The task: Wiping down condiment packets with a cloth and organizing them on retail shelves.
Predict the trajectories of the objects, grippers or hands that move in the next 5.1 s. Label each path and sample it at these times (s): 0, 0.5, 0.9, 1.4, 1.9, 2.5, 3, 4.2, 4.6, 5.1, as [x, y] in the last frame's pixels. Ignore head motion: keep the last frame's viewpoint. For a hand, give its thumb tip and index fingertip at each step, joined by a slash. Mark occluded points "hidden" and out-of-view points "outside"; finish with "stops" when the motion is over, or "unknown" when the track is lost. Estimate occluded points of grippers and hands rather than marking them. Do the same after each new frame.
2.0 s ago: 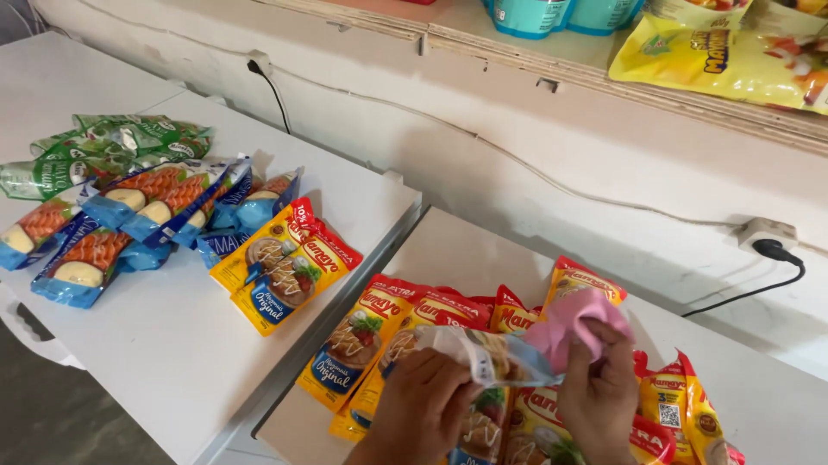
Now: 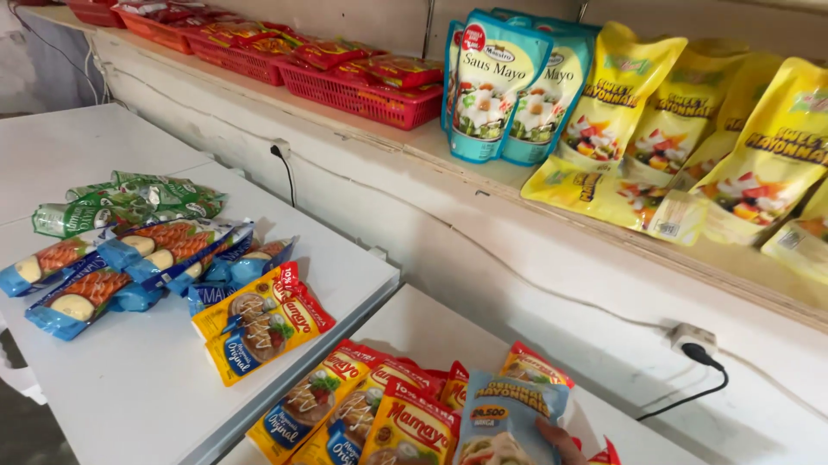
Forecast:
pink cloth: hidden hidden [816, 83] outside outside outside outside [549, 449] [544, 444] [567, 454]
light blue Original Mayonnaise pouch: hidden [597, 367] [753, 245] outside outside outside outside hidden hidden hidden
yellow and red Mamayo pouch: hidden hidden hidden hidden hidden hidden hidden outside outside [464, 446]

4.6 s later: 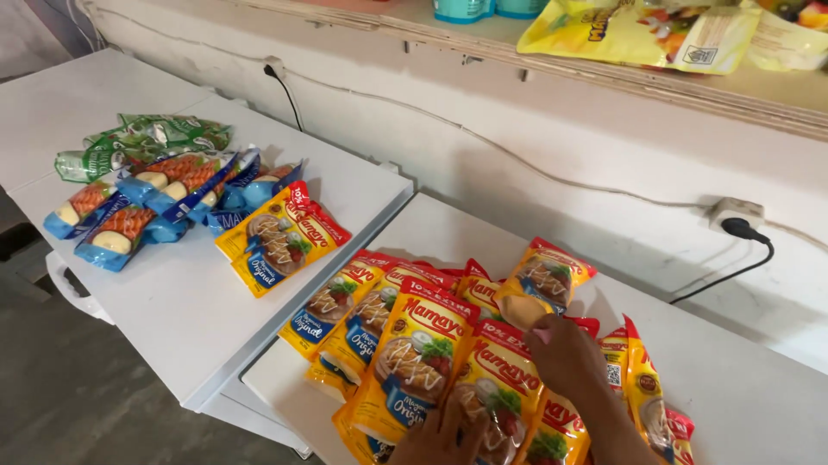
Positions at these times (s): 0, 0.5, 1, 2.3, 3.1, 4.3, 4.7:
pink cloth: [538, 336] [557, 341] [394, 310] [353, 328] [499, 308] hidden hidden
yellow and red Mamayo pouch: [494, 394] [448, 341] [427, 347] [378, 315] [407, 318] [463, 333] hidden
left hand: [471, 438]/[476, 410] [371, 342]/[397, 335] [370, 312]/[364, 326] [340, 323]/[341, 329] [392, 323]/[391, 324] unknown
right hand: [527, 334]/[537, 333] [535, 338]/[535, 336] [398, 329]/[394, 312] [357, 349]/[360, 336] [475, 330]/[482, 322] [521, 300]/[483, 307] unknown

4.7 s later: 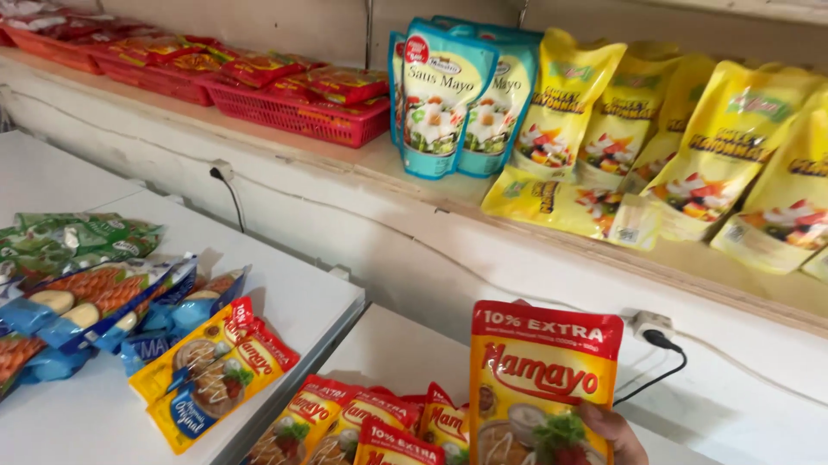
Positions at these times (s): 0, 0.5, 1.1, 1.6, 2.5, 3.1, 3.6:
pink cloth: hidden hidden [767, 10] [785, 1] outside outside outside

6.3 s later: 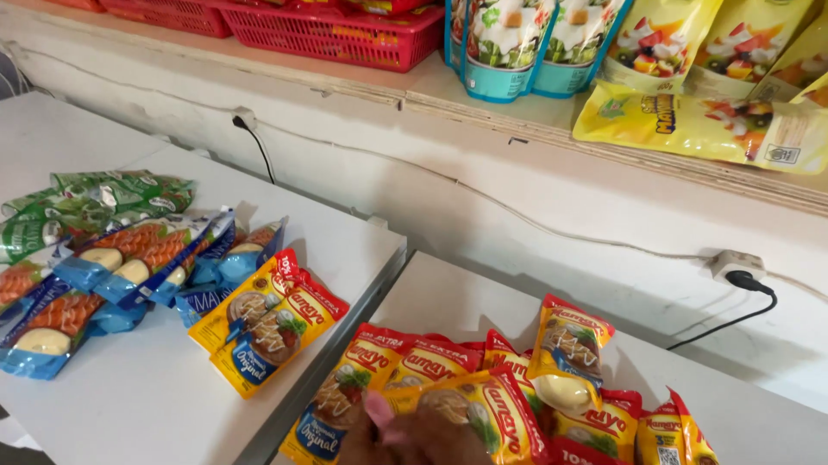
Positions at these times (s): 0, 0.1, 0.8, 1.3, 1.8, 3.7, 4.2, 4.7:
pink cloth: [380, 412] [389, 411] [449, 405] [511, 397] [380, 408] hidden hidden hidden
yellow and red Mamayo pouch: hidden [446, 411] [459, 400] [458, 402] [433, 378] hidden [650, 351] outside
right hand: [444, 405]/[439, 392] [444, 460]/[434, 449] [464, 434]/[461, 423] [516, 411]/[523, 395] [400, 444]/[397, 420] unknown

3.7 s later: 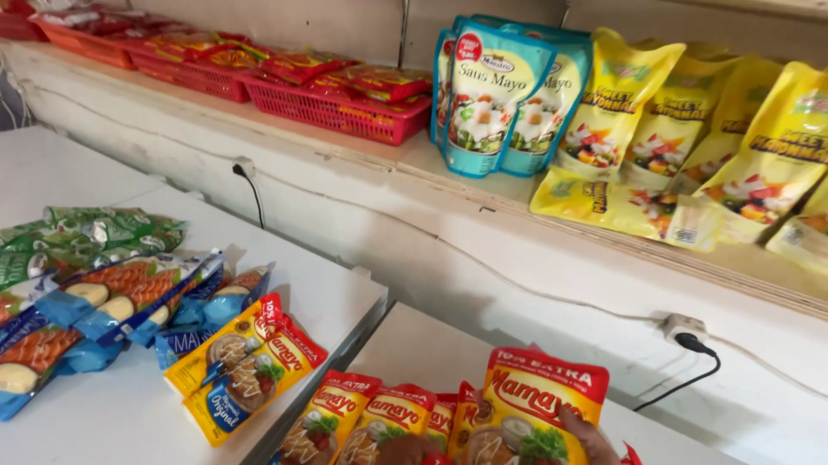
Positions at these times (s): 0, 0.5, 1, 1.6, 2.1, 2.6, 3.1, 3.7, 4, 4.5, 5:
pink cloth: hidden hidden hidden outside outside outside outside outside outside [554, 346] outside
yellow and red Mamayo pouch: hidden [585, 387] outside outside outside outside outside outside outside hidden hidden

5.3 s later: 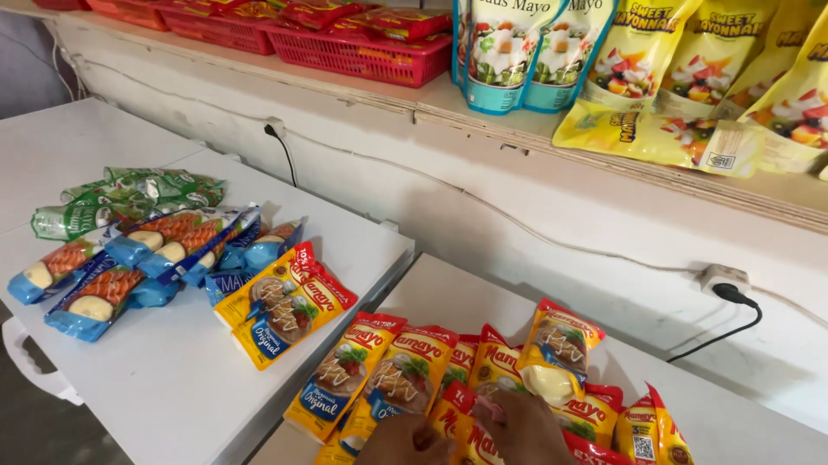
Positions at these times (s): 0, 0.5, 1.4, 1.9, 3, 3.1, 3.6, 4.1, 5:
pink cloth: [489, 409] [517, 364] [369, 364] [371, 369] [469, 373] [461, 365] [383, 376] [408, 359] hidden
yellow and red Mamayo pouch: [466, 433] [471, 392] [448, 400] [426, 381] [425, 373] [422, 370] [420, 397] [400, 415] [504, 366]
left hand: [448, 449]/[431, 450] [415, 421]/[398, 448] [369, 359]/[366, 375] [366, 344]/[370, 351] [384, 425]/[380, 404] [394, 415]/[387, 401] [350, 392]/[357, 413] [369, 401]/[359, 421] unknown
right hand: [478, 412]/[498, 416] [523, 338]/[509, 349] [398, 376]/[404, 348] [382, 387]/[386, 368] [475, 389]/[482, 379] [467, 383]/[472, 377] [407, 388]/[406, 374] [414, 367]/[415, 352] [545, 317]/[523, 320]

